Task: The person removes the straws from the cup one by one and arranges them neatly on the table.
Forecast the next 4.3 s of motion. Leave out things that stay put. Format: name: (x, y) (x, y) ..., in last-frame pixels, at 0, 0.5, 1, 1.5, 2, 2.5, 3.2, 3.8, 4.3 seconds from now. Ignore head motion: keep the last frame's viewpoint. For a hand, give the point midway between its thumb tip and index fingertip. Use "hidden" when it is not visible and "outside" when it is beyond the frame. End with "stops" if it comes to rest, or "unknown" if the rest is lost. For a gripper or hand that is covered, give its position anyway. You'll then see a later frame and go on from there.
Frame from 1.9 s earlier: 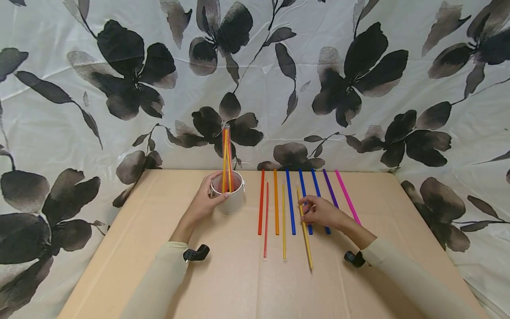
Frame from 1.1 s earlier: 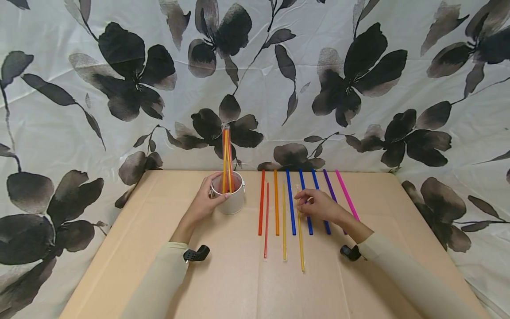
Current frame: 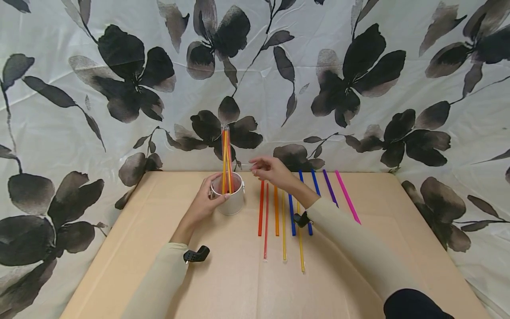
red wrapped straw: (228, 160) (228, 160) (232, 158) (247, 145) (256, 141) (266, 149) (293, 176) (311, 204) (318, 223)
right hand: (250, 167) (235, 166) (231, 168) (243, 148) (254, 141) (266, 143) (292, 167) (309, 193) (314, 209)

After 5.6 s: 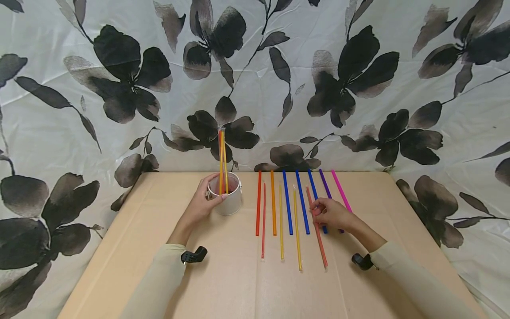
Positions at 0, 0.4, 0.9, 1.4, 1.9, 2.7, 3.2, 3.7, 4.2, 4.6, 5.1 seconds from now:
yellow wrapped straw: (226, 163) (226, 163) (226, 163) (226, 163) (226, 163) (226, 163) (234, 155) (246, 145) (264, 155) (283, 164) (304, 182)
right hand: (311, 216) (311, 214) (294, 194) (273, 176) (245, 168) (223, 169) (230, 159) (244, 142) (262, 145) (280, 155) (302, 172)

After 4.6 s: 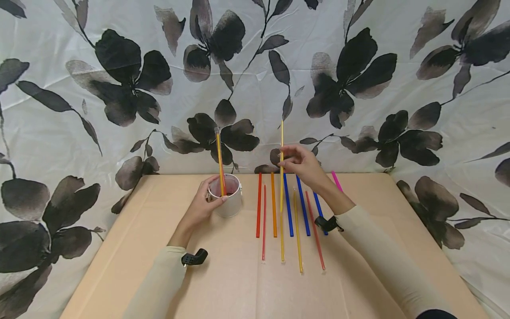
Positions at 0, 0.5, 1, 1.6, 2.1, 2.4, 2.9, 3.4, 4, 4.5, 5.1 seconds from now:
yellow wrapped straw: (282, 167) (302, 184) (322, 206) (328, 222) (328, 227) (328, 234) stops
right hand: (280, 157) (301, 175) (321, 194) (328, 209) (327, 213) (327, 214) (322, 206) (302, 190) (275, 175) (255, 170) (241, 170)

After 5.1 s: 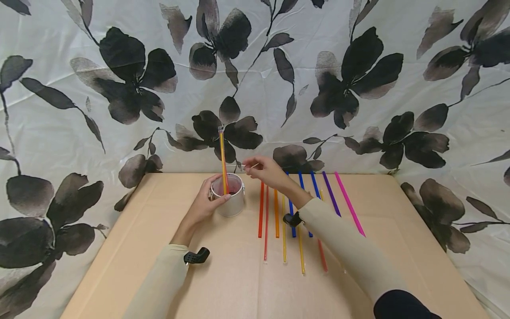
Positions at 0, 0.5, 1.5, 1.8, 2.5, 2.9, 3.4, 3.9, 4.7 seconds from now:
yellow wrapped straw: (224, 164) (224, 164) (231, 159) (236, 155) (251, 149) (265, 143) (285, 155) (309, 168) (341, 205)
right hand: (243, 168) (230, 168) (227, 164) (231, 156) (247, 141) (261, 134) (280, 144) (301, 159) (335, 192)

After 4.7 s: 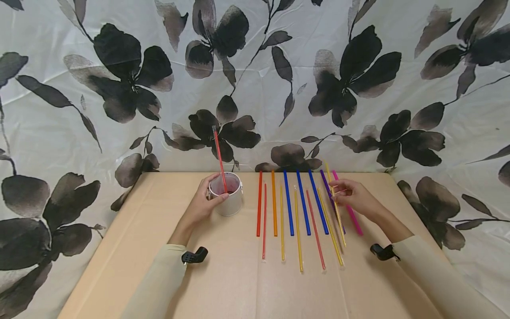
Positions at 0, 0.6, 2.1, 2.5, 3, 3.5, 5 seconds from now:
yellow wrapped straw: (336, 206) (348, 223) (343, 257) stops
red wrapped straw: (221, 161) (221, 161) (221, 161) (221, 161) (221, 161) (221, 161) (236, 151)
left hand: (220, 185) (221, 185) (220, 185) (218, 187) (219, 187) (218, 186) (212, 192)
right hand: (332, 192) (341, 206) (322, 189) (295, 179) (264, 169) (240, 167) (229, 152)

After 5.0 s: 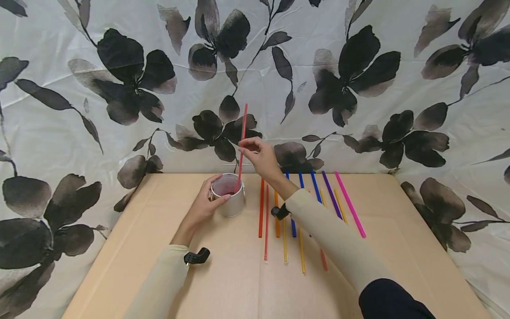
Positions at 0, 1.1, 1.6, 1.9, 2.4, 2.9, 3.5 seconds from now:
red wrapped straw: (242, 145) (288, 150) (308, 166) (323, 175) (348, 189) (363, 204) (367, 216)
right hand: (237, 147) (287, 144) (306, 157) (321, 167) (345, 179) (358, 192) (360, 206)

